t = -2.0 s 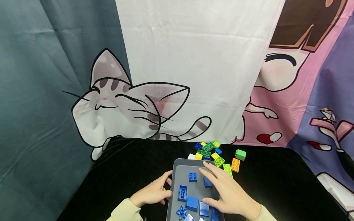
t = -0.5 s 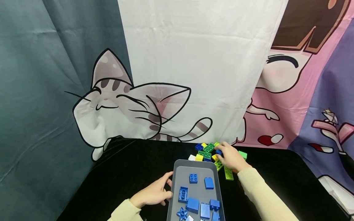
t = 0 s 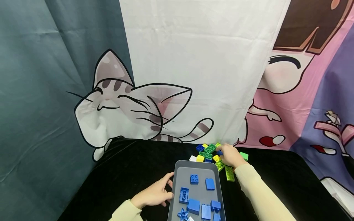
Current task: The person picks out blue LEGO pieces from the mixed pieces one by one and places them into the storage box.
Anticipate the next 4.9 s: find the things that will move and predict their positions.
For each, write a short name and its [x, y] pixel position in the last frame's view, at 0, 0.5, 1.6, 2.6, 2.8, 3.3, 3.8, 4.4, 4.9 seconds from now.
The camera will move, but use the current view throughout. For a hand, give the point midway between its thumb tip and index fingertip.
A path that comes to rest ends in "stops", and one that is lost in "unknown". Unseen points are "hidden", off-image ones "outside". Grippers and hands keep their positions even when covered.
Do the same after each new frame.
small narrow blue brick: [220, 153] [223, 153] [212, 179] [202, 191] [200, 194] stops
left hand: [174, 185] [174, 185] [174, 185] [174, 185] [174, 184] [174, 185] [173, 168] [189, 151] [197, 145]
right hand: [219, 155] [222, 154] [212, 181] [202, 202] [203, 202] [215, 198] [222, 195] [221, 199] [221, 199]

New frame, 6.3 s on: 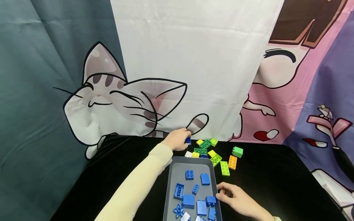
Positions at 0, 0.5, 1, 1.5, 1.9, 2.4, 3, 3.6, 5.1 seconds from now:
square blue brick: [188, 141] [188, 152] [191, 168] [189, 181] [188, 189] stops
left hand: [189, 142] [189, 153] [192, 170] [190, 183] [194, 183] [197, 172] [206, 156] stops

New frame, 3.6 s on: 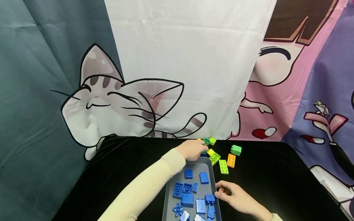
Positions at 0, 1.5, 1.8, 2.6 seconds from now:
square blue brick: [203, 155] [204, 153] [203, 148] [183, 171]
left hand: [205, 153] [204, 153] [203, 150] [184, 172]

